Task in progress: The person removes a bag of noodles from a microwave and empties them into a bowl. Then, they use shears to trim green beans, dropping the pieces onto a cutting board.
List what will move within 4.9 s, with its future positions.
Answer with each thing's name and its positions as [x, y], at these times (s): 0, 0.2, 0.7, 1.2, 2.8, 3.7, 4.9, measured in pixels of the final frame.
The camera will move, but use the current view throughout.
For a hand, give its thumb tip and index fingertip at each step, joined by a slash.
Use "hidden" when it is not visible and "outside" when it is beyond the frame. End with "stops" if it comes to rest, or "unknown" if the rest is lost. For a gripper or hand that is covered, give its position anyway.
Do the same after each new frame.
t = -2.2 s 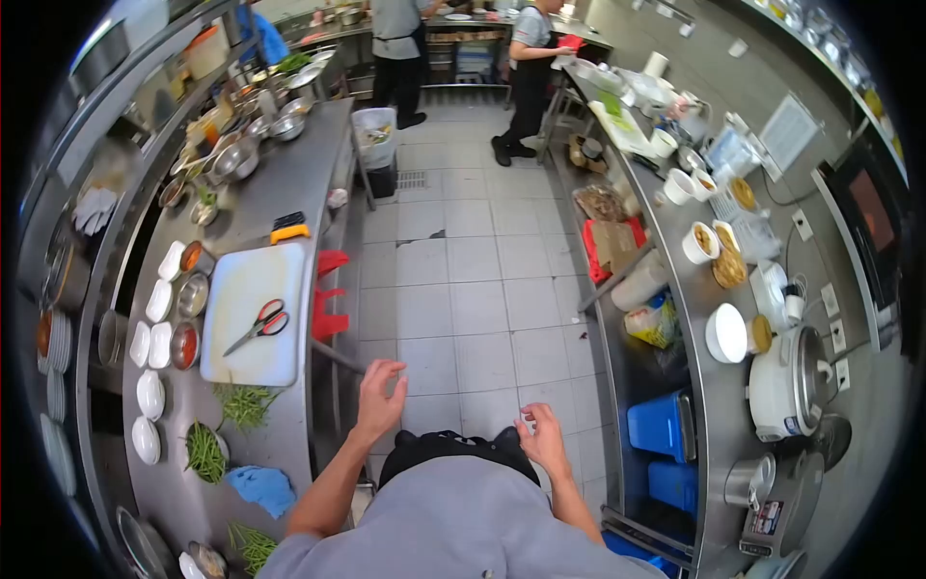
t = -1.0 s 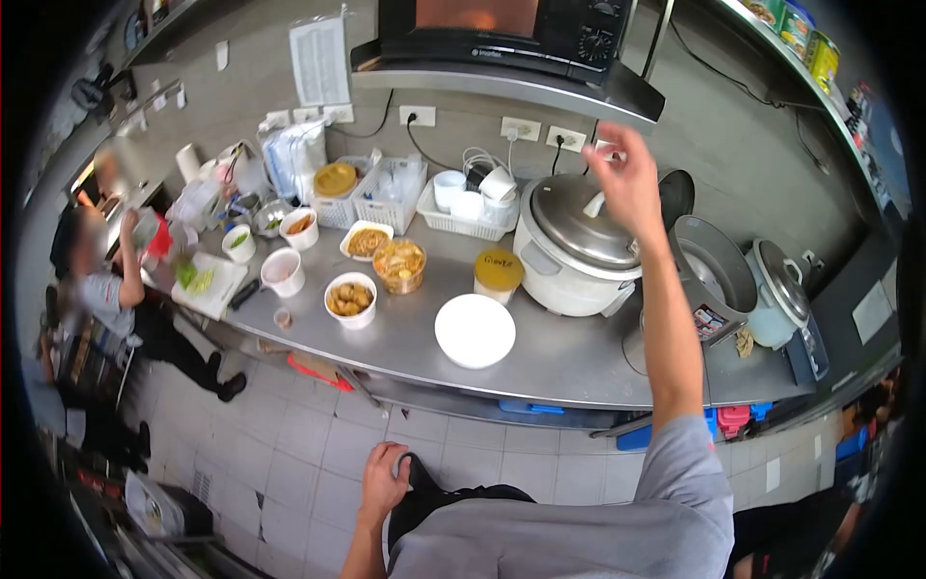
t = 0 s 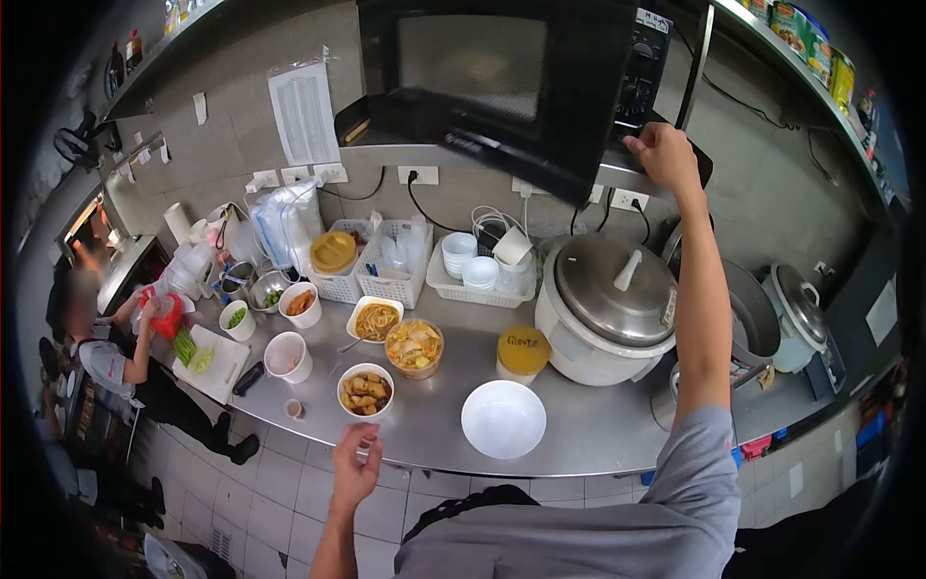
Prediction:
black microwave door: [485, 80] [420, 124] [275, 124] [282, 132] hidden hidden hidden
clear plastic bag: hidden [481, 64] [480, 58] [478, 54] [512, 386] [471, 434] outside
pale yellow noodles: hidden [481, 65] [477, 65] [474, 65] [498, 383] [475, 436] [192, 566]
large white bowl: [503, 420] [503, 420] [503, 420] [503, 420] [503, 420] [474, 436] [190, 555]
left hand: [380, 442]/[377, 431] [361, 395]/[341, 363] [266, 282]/[239, 254] [263, 277]/[239, 248] [442, 232]/[437, 233] [452, 438]/[455, 433] unknown
right hand: [627, 141]/[646, 147] [594, 118]/[606, 122] [461, 68]/[454, 67] [491, 32]/[487, 32] [555, 428]/[558, 425] [505, 443]/[492, 428] [196, 544]/[199, 544]

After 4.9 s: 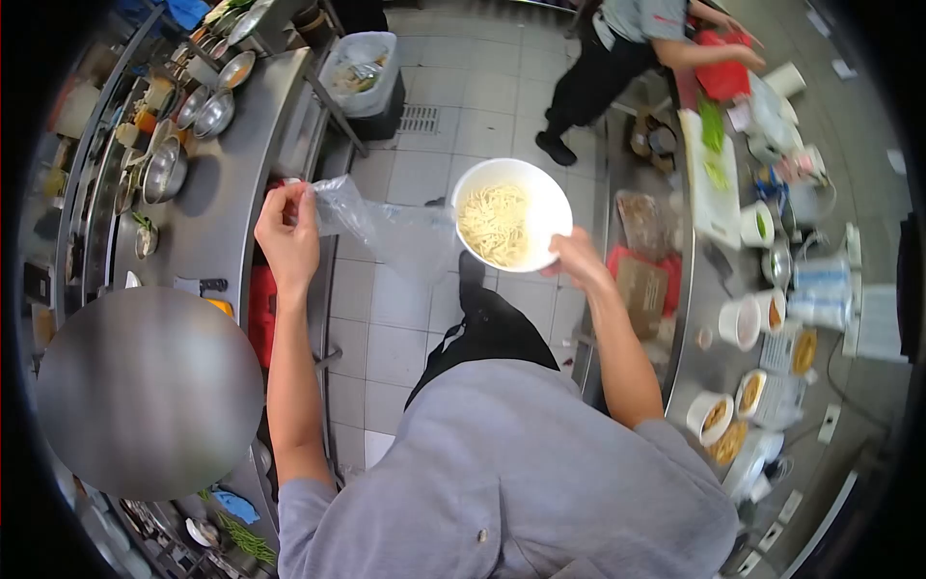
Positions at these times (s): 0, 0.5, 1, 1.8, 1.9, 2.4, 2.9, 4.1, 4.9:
clear plastic bag: [388, 232] [346, 124] [339, 36] [361, 44] [361, 44] [361, 44] [361, 44] hidden hidden
pale yellow noodles: [493, 223] [441, 58] outside outside outside outside outside hidden hidden
large white bowl: [511, 214] [430, 44] outside outside outside outside outside hidden hidden
left hand: [309, 189]/[308, 187] [302, 59]/[301, 58] outside [365, 38]/[358, 42] [372, 28]/[365, 33] [375, 20]/[370, 25] [410, 48]/[412, 53] [475, 213]/[478, 221] [350, 462]/[353, 464]
right hand: [545, 236]/[533, 225] [470, 74]/[463, 80] outside/[443, 2] outside outside outside [456, 10]/[458, 12] [257, 231]/[255, 228] [213, 411]/[204, 401]

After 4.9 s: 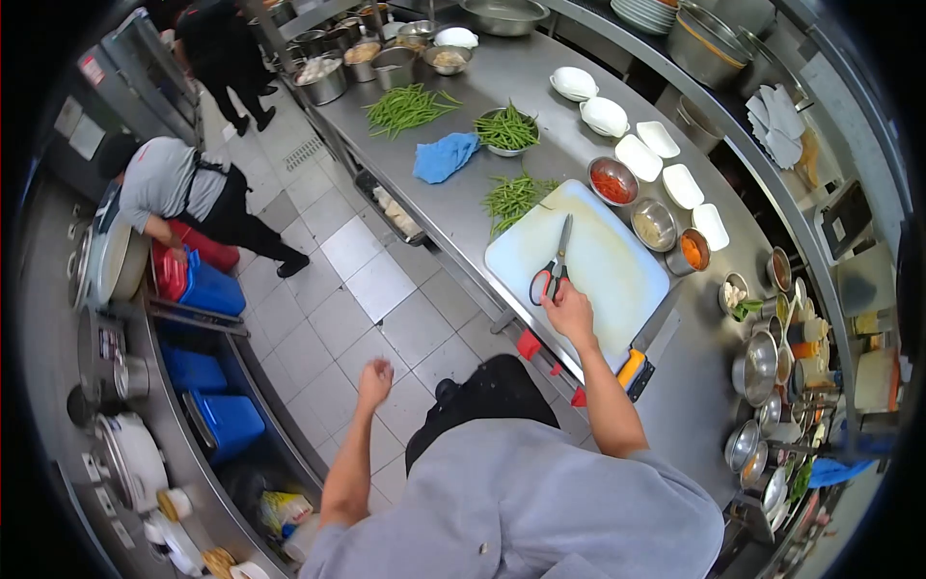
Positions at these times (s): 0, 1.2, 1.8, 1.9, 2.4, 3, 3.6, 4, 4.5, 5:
red and black kitchen shears: [557, 265] [546, 226] [542, 235] [543, 237] [504, 184] [501, 194] [500, 187] [495, 200] [503, 215] [505, 211]
green bean: hidden hidden hidden [517, 122] [496, 146] [493, 175] [501, 155] [483, 157] [417, 88] hidden
left hand: [391, 369]/[388, 365] [465, 124]/[468, 118] [507, 129]/[513, 127] [505, 127]/[511, 126] [498, 145]/[505, 149] [490, 173]/[494, 178] [496, 154]/[497, 154] [483, 157]/[483, 158] [428, 92]/[426, 86] [504, 121]/[507, 119]
right hand: [544, 301]/[561, 299] [533, 266]/[542, 279] [530, 270]/[537, 284] [530, 273]/[535, 288] [489, 219]/[494, 234] [488, 226]/[491, 248] [487, 219]/[490, 241] [484, 232]/[492, 253] [492, 248]/[503, 266] [490, 245]/[502, 266]

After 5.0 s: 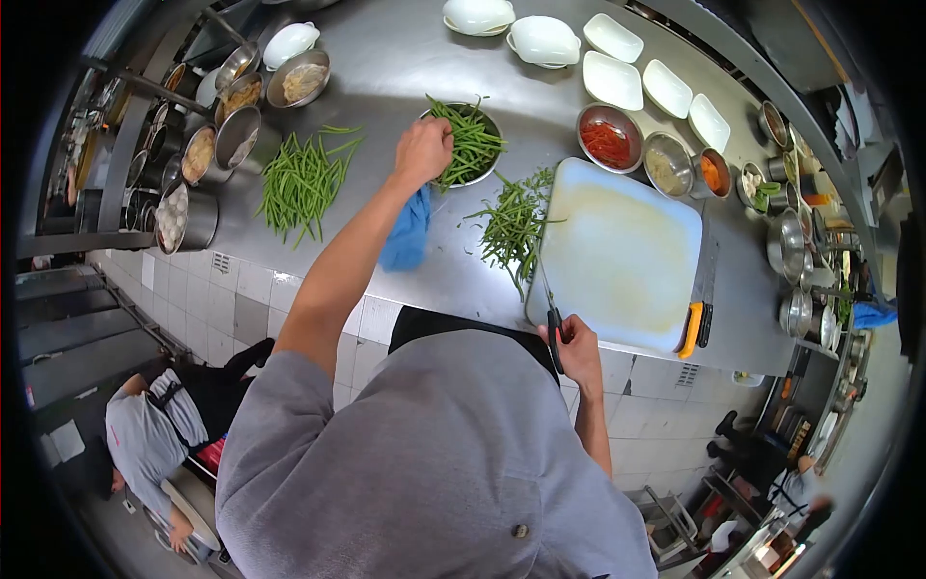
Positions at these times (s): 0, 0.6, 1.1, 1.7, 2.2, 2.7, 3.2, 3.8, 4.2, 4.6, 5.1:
green bean: [441, 120] [471, 99] [499, 215] [480, 254] [466, 204] [462, 227] [342, 194] hidden hidden hidden hidden
green bean: hidden hidden hidden hidden hidden hidden hidden hidden [443, 159] [432, 180] [474, 209]
left hand: [446, 139]/[446, 133] [462, 118]/[460, 109] [489, 229]/[490, 225] [490, 238]/[489, 234] [466, 205]/[464, 202] [473, 227]/[469, 226] [341, 184]/[331, 174] [445, 154]/[449, 147] [440, 164]/[441, 154] [429, 188]/[432, 182] [461, 220]/[472, 217]
right hand: [541, 328]/[565, 341] [546, 327]/[566, 339] [543, 318]/[553, 329] [537, 322]/[555, 336] [532, 325]/[543, 336] [529, 316]/[542, 334] [540, 317]/[558, 335] [542, 314]/[561, 331] [540, 325]/[563, 340] [532, 323]/[554, 333] [542, 329]/[542, 333]

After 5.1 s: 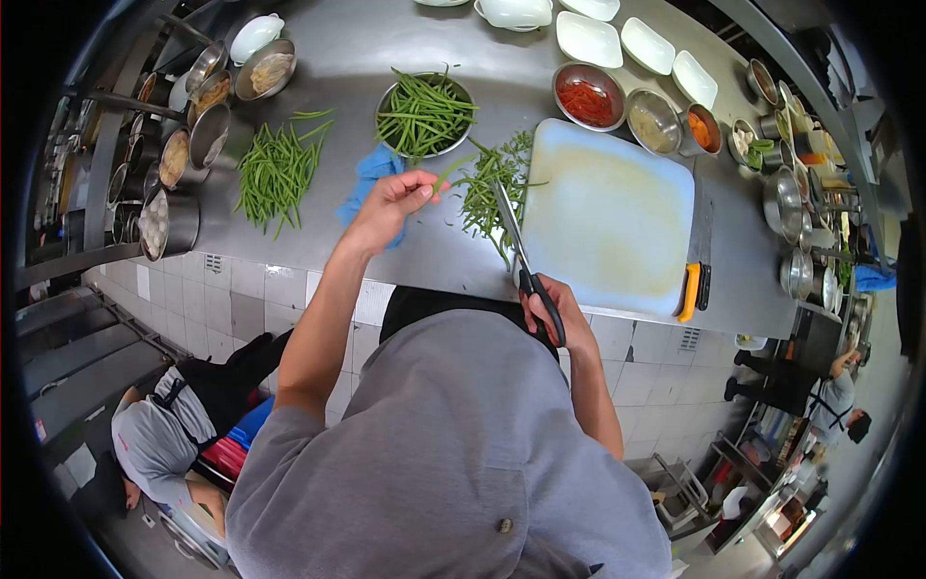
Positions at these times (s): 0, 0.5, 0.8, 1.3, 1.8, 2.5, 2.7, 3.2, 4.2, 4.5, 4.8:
green bean: [444, 177] [465, 201] [454, 228] [427, 183] [432, 194] hidden hidden hidden hidden hidden hidden
green bean: hidden hidden hidden hidden hidden hidden hidden [410, 99] [482, 213] [463, 205] [455, 176]
left hand: [432, 189]/[443, 186] [453, 210]/[464, 211] [456, 223]/[464, 219] [442, 181]/[444, 183] [448, 195]/[444, 199] [357, 139]/[354, 127] [401, 121]/[408, 111] [419, 103]/[420, 96] [482, 207]/[478, 206] [472, 198]/[471, 192] [453, 175]/[450, 177]
right hand: [527, 297]/[528, 301] [521, 294]/[527, 309] [518, 291]/[526, 313] [508, 299]/[525, 309] [507, 293]/[527, 308] [527, 285]/[546, 303] [526, 287]/[546, 303] [528, 297]/[547, 313] [514, 293]/[534, 309] [513, 292]/[533, 309] [510, 293]/[525, 307]

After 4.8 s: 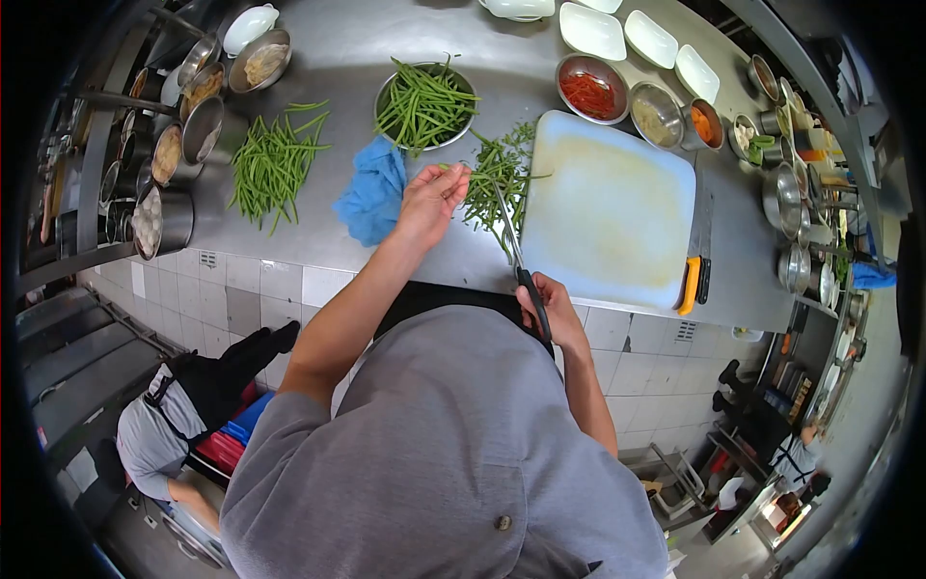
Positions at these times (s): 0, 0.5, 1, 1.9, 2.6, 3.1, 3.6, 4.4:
red and black kitchen shears: [521, 268] [516, 269] [528, 271] [536, 279] [523, 274] [521, 270] [520, 277] [533, 273]
green bean: [457, 169] [458, 179] [294, 148] hidden hidden hidden hidden hidden
green bean: hidden hidden hidden [442, 128] [471, 193] [449, 169] [426, 189] hidden
left hand: [455, 168]/[453, 170] [459, 178]/[455, 182] [306, 147]/[295, 146] [438, 137]/[443, 130] [463, 201]/[468, 195] [452, 170]/[451, 169] [425, 183]/[421, 182] [404, 119]/[398, 109]

